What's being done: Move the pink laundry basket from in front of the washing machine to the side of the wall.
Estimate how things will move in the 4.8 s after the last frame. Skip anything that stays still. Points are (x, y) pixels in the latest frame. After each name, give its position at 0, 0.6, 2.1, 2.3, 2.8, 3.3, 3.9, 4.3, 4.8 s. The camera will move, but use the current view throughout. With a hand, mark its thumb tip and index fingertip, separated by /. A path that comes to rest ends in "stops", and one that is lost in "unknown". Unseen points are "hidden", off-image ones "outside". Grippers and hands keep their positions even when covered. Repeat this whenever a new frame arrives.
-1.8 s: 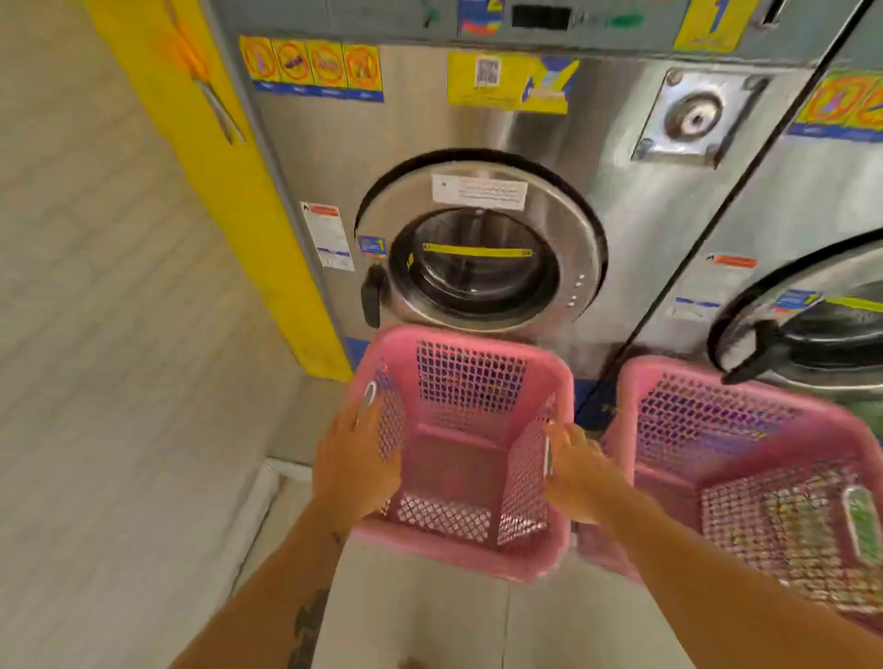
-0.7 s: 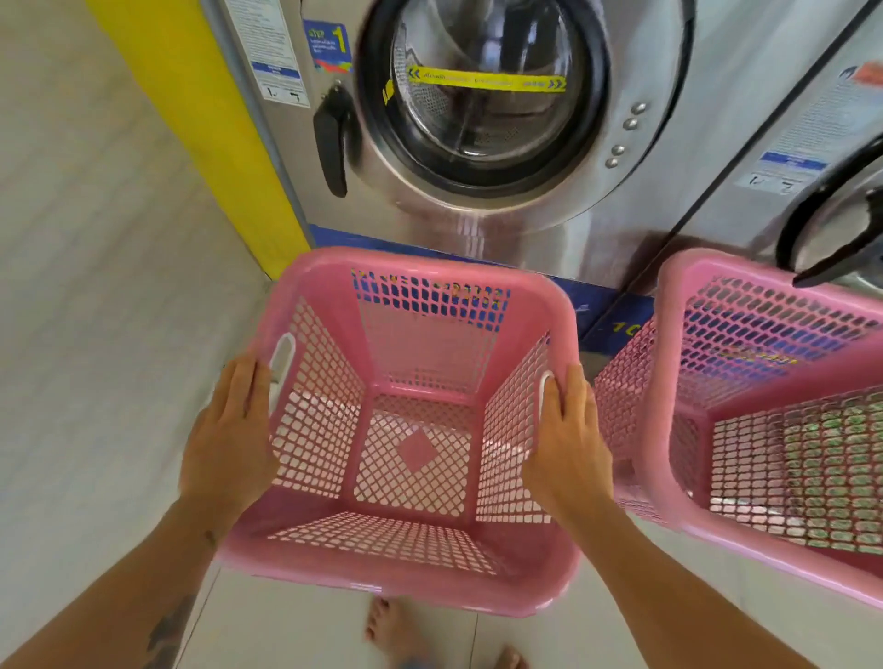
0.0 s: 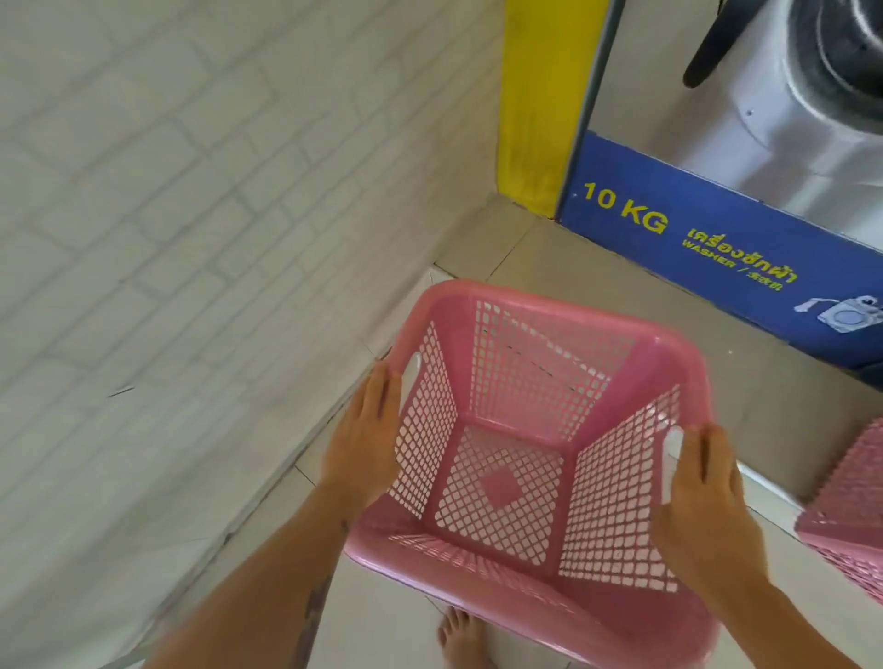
pink laundry basket: (524, 472) (486, 456) (461, 418) stops
pink laundry basket: (848, 510) (848, 510) outside outside outside outside (818, 649) (720, 592) (720, 592)
left hand: (386, 446)/(393, 374) (366, 419)/(375, 390) outside outside outside outside/(847, 591) outside/(753, 594) outside unknown
right hand: (669, 520)/(685, 444) (611, 524)/(626, 468) outside outside outside outside outside outside unknown

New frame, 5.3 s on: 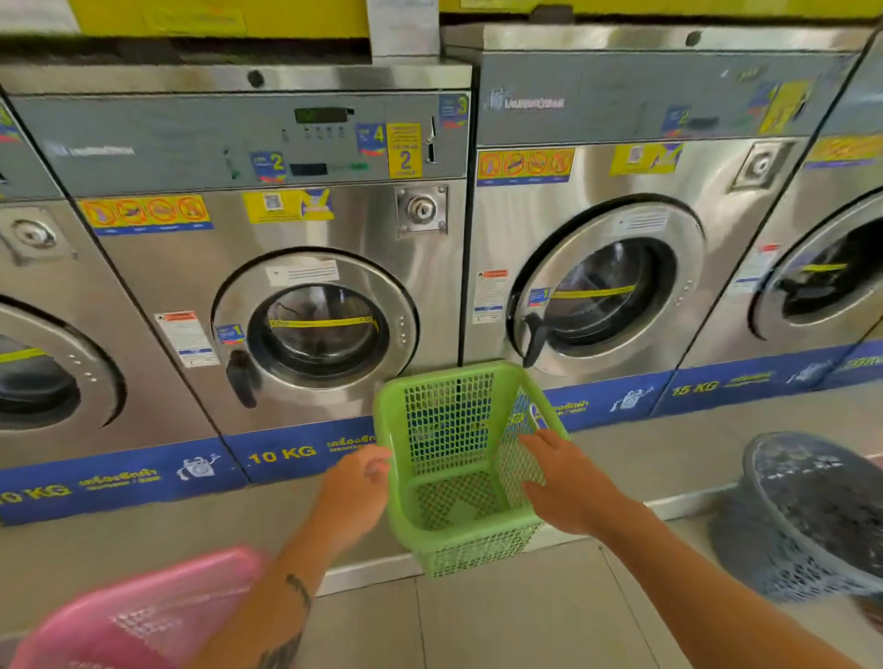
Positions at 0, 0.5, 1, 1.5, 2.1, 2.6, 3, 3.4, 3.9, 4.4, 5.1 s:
green laundry basket: (469, 466) (473, 466) (477, 479) (474, 498) (472, 632) (471, 630) (466, 633) (460, 637) stops
left hand: (379, 471)/(396, 455) (417, 451)/(399, 420) (399, 477)/(391, 436) (393, 509)/(390, 462) (343, 639)/(335, 585) (369, 659)/(357, 609) (372, 655)/(365, 619) outside/(325, 644) outside outside outside
right hand: (523, 481)/(520, 432) (549, 440)/(543, 409) (551, 450)/(538, 410) (563, 474)/(545, 430) (546, 582)/(528, 526) (560, 627)/(539, 559) (548, 616)/(542, 568) (497, 615)/(485, 566) outside outside outside

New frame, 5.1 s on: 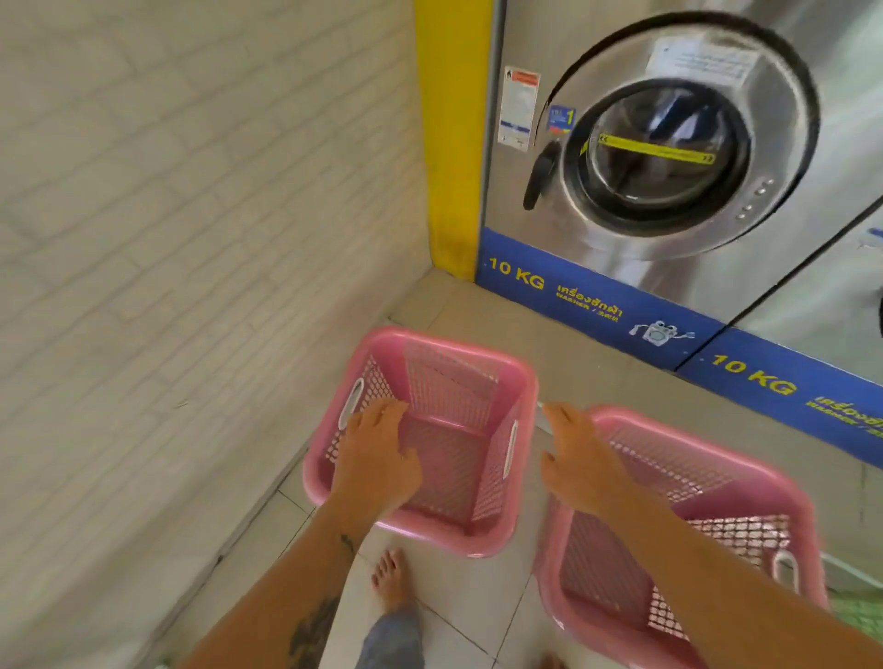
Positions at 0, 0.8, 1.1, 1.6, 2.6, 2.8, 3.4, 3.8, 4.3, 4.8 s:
pink laundry basket: (428, 439) (432, 449) (409, 462) (373, 515) outside outside hidden hidden hidden hidden
left hand: (410, 445)/(404, 400) (358, 414)/(363, 371) (321, 414)/(323, 375) (178, 537)/(164, 474) unknown
right hand: (554, 453)/(544, 410) (506, 447)/(520, 398) (495, 432)/(501, 380) (466, 444)/(455, 371) outside unknown

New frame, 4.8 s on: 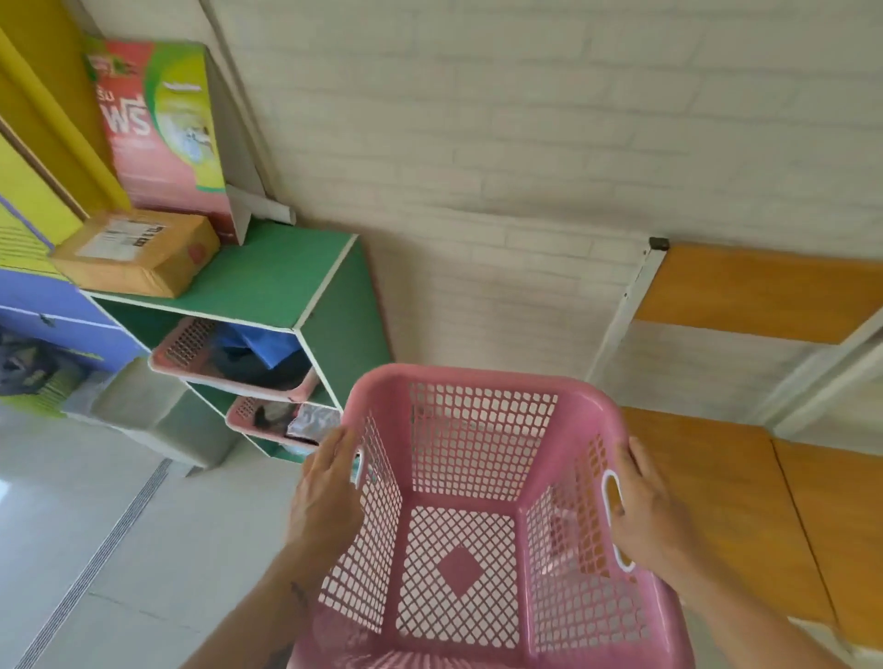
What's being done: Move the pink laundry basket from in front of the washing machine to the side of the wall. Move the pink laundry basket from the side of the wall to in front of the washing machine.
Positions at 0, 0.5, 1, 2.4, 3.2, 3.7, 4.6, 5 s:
pink laundry basket: (480, 527) (456, 555) (459, 539) hidden hidden hidden hidden hidden
left hand: (340, 489)/(351, 423) (354, 472)/(378, 430) (364, 474)/(383, 437) unknown
right hand: (615, 506)/(619, 428) (527, 531)/(550, 469) (526, 511)/(537, 467) unknown

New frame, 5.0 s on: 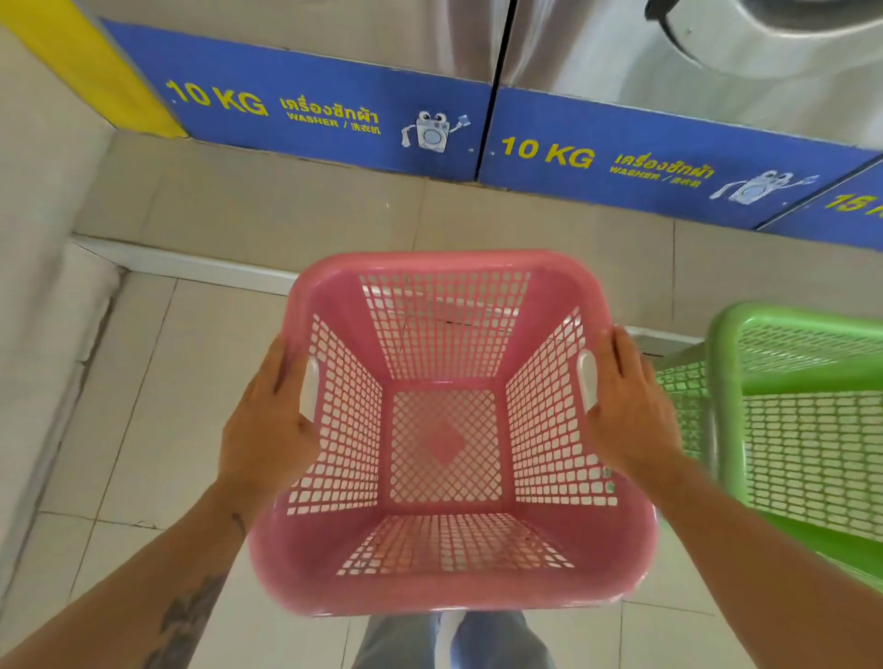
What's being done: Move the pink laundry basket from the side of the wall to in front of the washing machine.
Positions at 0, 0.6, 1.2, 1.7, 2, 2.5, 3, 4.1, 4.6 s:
pink laundry basket: (450, 435) outside hidden hidden hidden hidden hidden hidden hidden
left hand: (319, 418)/(310, 345) outside unknown
right hand: (601, 411)/(602, 327) (720, 562)/(651, 395) unknown

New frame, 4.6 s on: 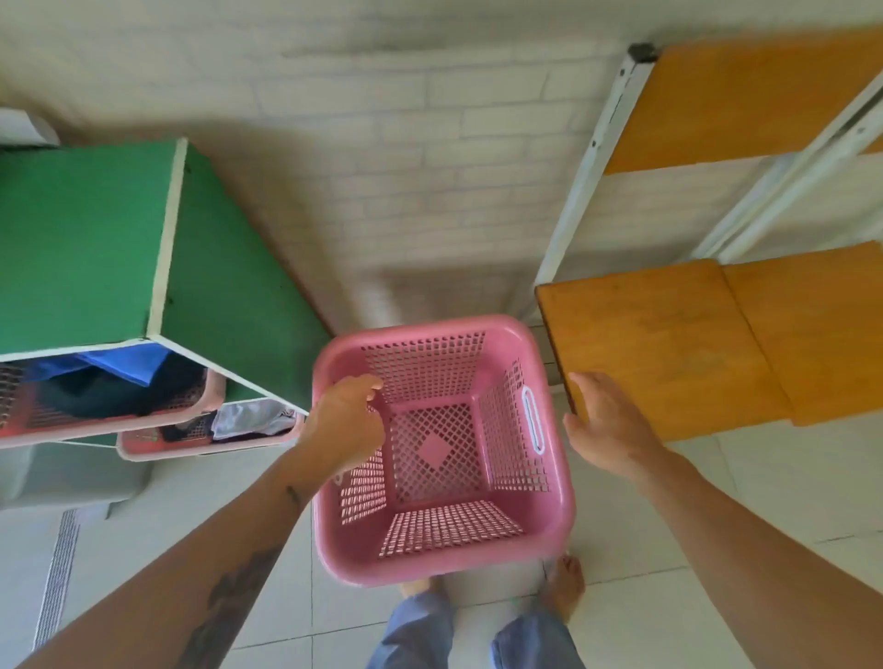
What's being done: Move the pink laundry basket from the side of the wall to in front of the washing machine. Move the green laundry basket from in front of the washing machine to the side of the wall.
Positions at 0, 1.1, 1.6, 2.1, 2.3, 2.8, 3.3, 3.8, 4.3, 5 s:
left hand: (365, 417)/(383, 383) outside outside unknown

